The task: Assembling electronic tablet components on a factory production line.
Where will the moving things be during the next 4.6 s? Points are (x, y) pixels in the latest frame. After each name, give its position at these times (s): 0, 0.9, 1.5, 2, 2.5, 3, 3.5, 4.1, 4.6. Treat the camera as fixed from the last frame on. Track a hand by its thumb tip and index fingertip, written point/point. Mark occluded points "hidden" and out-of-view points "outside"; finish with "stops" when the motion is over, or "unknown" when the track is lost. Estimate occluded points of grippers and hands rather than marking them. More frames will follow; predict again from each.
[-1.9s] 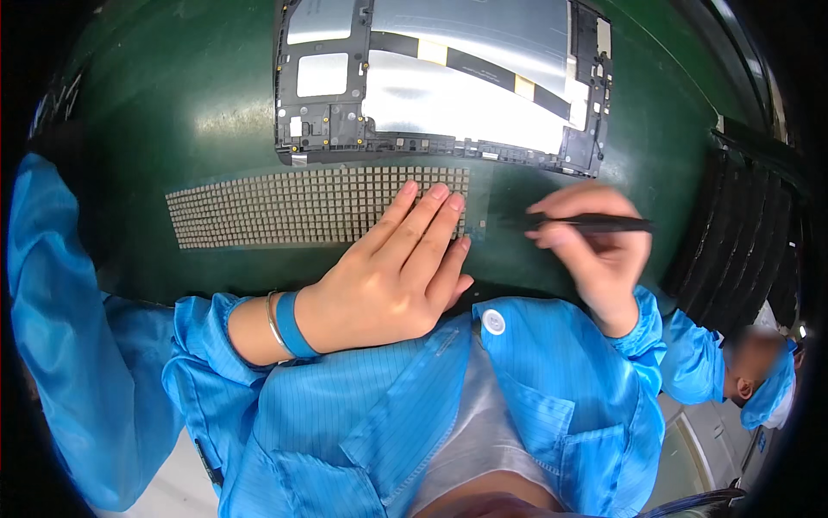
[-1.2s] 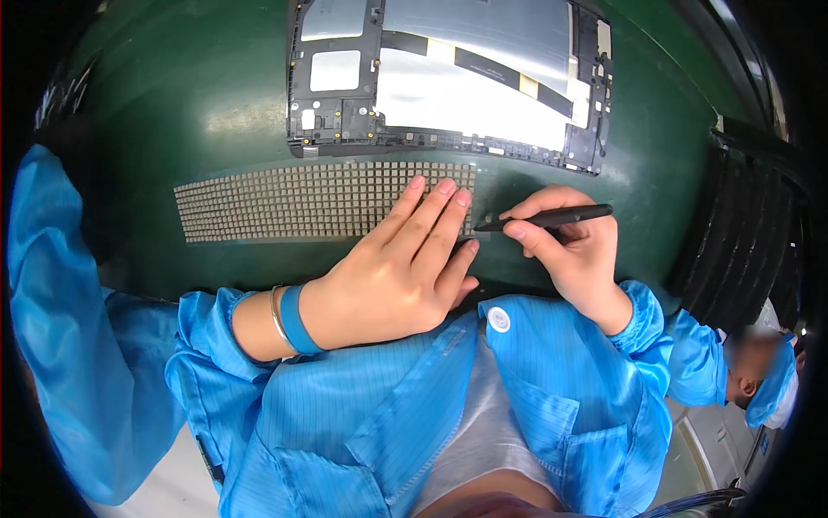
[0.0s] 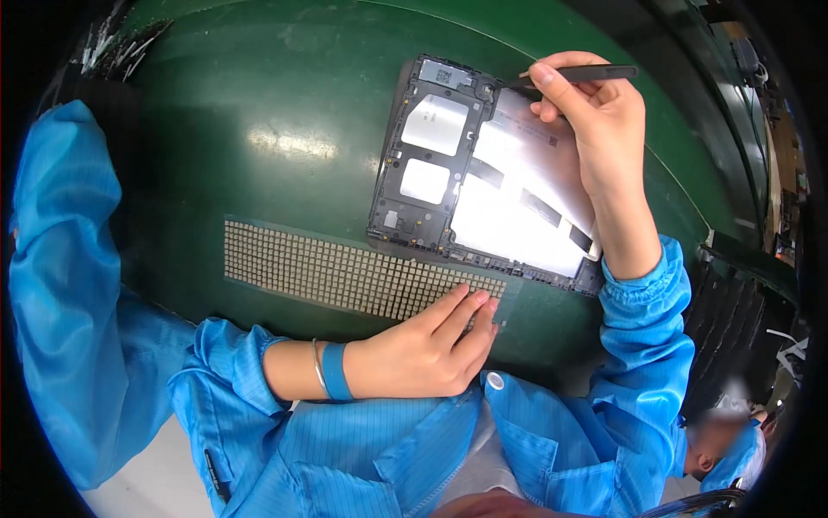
black tweezers: (576, 74) (600, 41) outside hidden hidden hidden hidden hidden (518, 62)
tablet frame with silver backplate: (498, 175) (524, 131) outside stops
tablet frame with silver backplate: hidden hidden hidden (745, 328) (740, 307) (737, 310) (740, 322) (641, 211) (524, 177)
left hand: (464, 350)/(482, 325) (476, 300)/(489, 270) (472, 301)/(490, 279) (452, 275)/(466, 260) (450, 280)/(466, 268) (449, 280)/(462, 268) (427, 271)/(446, 260) (459, 335)/(491, 311) (462, 353)/(489, 329)
right hand: (533, 73)/(533, 68) (568, 66)/(543, 35) outside (736, 370)/(730, 384) (730, 354)/(715, 364) (727, 364)/(715, 365) (735, 380)/(725, 381) (710, 349)/(719, 301) (508, 70)/(517, 48)

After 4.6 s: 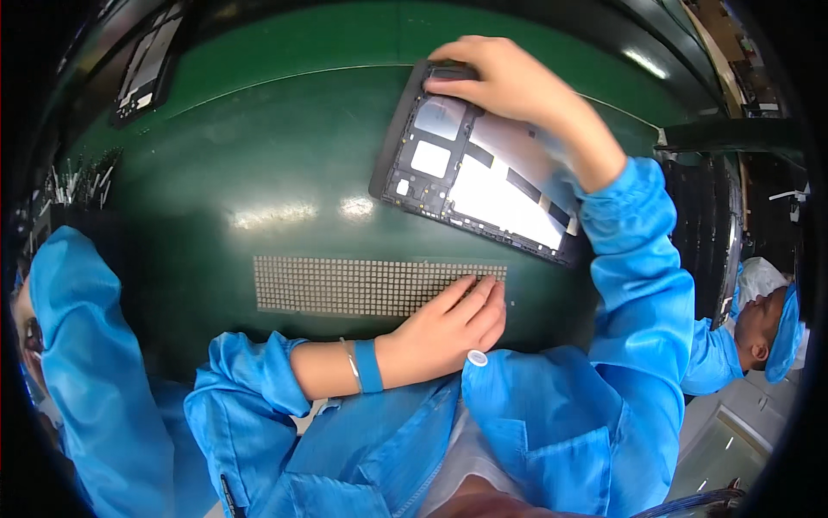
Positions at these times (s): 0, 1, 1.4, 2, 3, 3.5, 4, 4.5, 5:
black tweezers: (453, 73) (553, 287) (542, 274) (538, 276) (527, 242) (517, 272) (535, 279) (547, 257) (534, 251)
tablet frame with silver backplate: (489, 168) (469, 183) stops
left hand: (479, 332)/(496, 305) (458, 335)/(479, 312) (466, 328)/(478, 295) (470, 326)/(476, 292) (468, 321)/(480, 287) (469, 325)/(471, 289) stops
right hand: (446, 85)/(449, 58) (520, 295)/(524, 283) (518, 283)/(517, 266) (510, 286)/(511, 272) (499, 250)/(499, 232) (497, 284)/(504, 263) (505, 286)/(511, 271) (522, 263)/(523, 249) (509, 259)/(510, 241)

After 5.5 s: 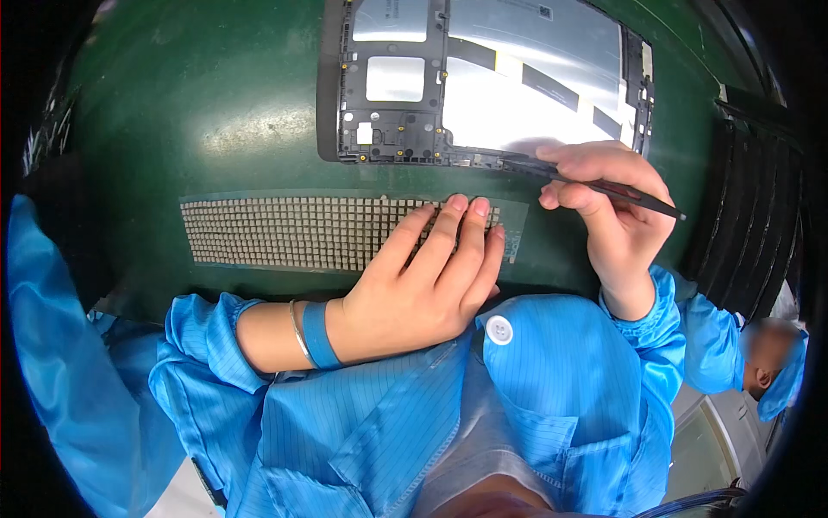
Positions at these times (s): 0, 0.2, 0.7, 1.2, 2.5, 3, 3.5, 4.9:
black tweezers: (598, 185) (598, 188) (623, 215) (580, 218) (652, 208) (580, 227) (582, 222) (670, 215)
right hand: (552, 195)/(560, 166) (554, 197)/(563, 167) (557, 217)/(572, 187) (539, 227)/(543, 211) (627, 202)/(630, 185) (541, 234)/(545, 217) (543, 233)/(541, 219) (645, 210)/(650, 196)

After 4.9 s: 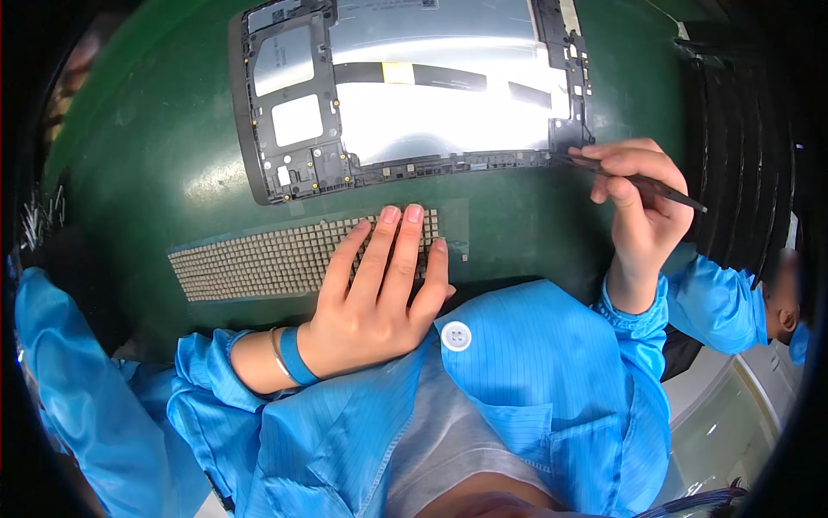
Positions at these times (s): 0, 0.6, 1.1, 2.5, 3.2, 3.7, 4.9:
black tweezers: (631, 179) (631, 195) (533, 219) outside outside outside (788, 251)
tablet frame with silver backplate: (414, 88) (414, 88) (414, 88) (414, 88) (414, 88) (434, 61) hidden
right hand: (600, 179)/(604, 163) (580, 189)/(596, 171) (498, 234)/(497, 209) outside outside (441, 12)/outside (784, 239)/(785, 245)

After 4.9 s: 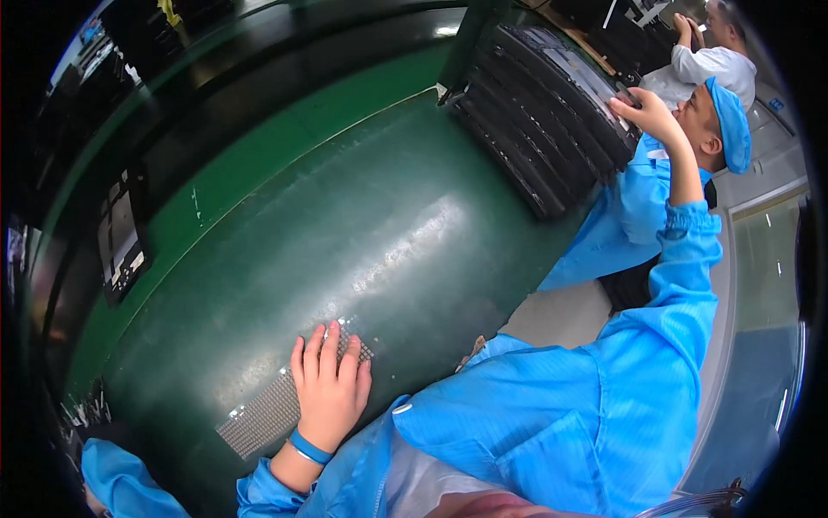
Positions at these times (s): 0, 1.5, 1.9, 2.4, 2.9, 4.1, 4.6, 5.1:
black tweezers: (627, 100) hidden hidden (402, 285) (394, 308) (328, 280) (332, 282) (392, 305)
tablet frame with silver backplate: (572, 71) (323, 222) (292, 275) stops
right hand: (612, 101)/(625, 99) (369, 170)/(364, 159) (327, 215)/(318, 203) (386, 313)/(380, 301) (383, 337)/(375, 327) (317, 304)/(311, 294) (323, 310)/(313, 296) (382, 335)/(378, 315)

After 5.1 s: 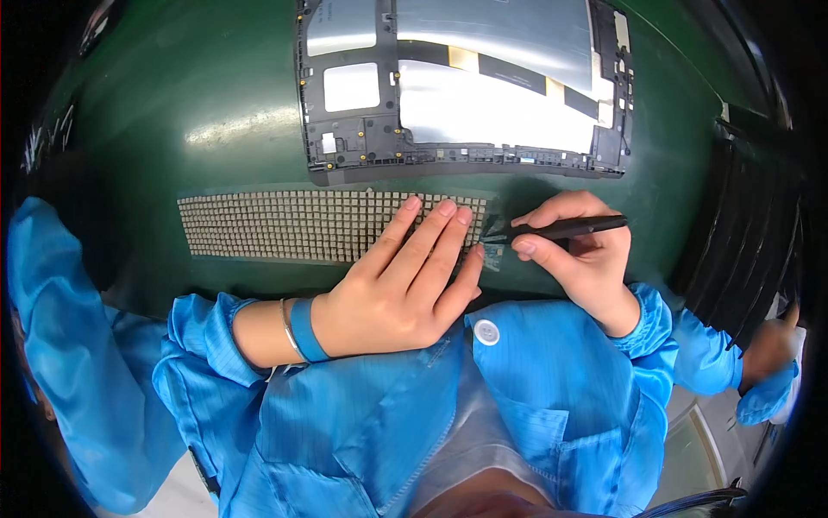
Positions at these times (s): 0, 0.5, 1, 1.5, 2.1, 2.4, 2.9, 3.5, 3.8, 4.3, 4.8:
black tweezers: (559, 229) (552, 226) (585, 172) (569, 152) (558, 233) (551, 228) (630, 158) (640, 164) (660, 176) (550, 237) (615, 217)
right hand: (514, 248)/(531, 222) (507, 247)/(521, 227) (530, 194)/(554, 164) (514, 167)/(531, 141) (511, 246)/(526, 227) (507, 246)/(521, 225) (598, 163)/(617, 144) (608, 167)/(624, 150) (619, 182)/(640, 164) (507, 253)/(521, 232) (577, 223)/(598, 205)

